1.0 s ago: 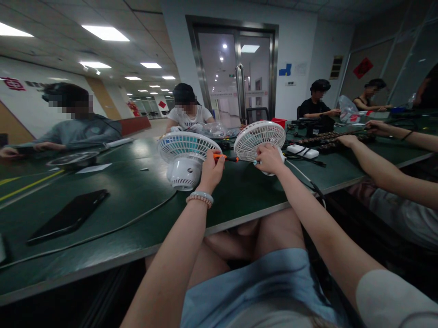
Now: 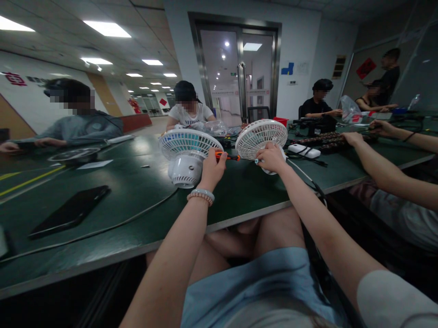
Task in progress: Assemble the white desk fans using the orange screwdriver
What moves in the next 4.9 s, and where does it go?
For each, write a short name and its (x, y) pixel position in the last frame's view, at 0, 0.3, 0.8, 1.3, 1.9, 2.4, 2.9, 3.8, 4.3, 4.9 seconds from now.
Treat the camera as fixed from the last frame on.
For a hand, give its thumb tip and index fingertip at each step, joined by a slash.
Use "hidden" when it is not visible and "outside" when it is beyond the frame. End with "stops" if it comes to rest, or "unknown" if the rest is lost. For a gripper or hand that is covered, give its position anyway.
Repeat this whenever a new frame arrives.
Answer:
orange and black screwdriver: (229, 158) (229, 157) (229, 157) (229, 158) (229, 157) (229, 157) (229, 156) (227, 159) (229, 167) (230, 170)
left hand: (226, 154)/(222, 152) (225, 155)/(222, 153) (222, 155)/(223, 154) (221, 156)/(223, 155) (222, 155)/(223, 155) (220, 154)/(222, 152) (218, 156)/(222, 152) (218, 154)/(221, 157) (233, 168)/(223, 176) (233, 175)/(226, 177)

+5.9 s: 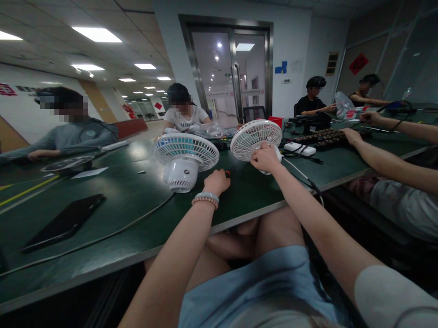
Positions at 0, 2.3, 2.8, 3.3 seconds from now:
left hand: (228, 179)/(224, 176) (256, 152)/(253, 157) (256, 157)/(256, 158) (255, 168)/(255, 160)
right hand: (251, 159)/(253, 161) (268, 146)/(264, 148) (271, 146)/(263, 148) (263, 149)/(267, 144)

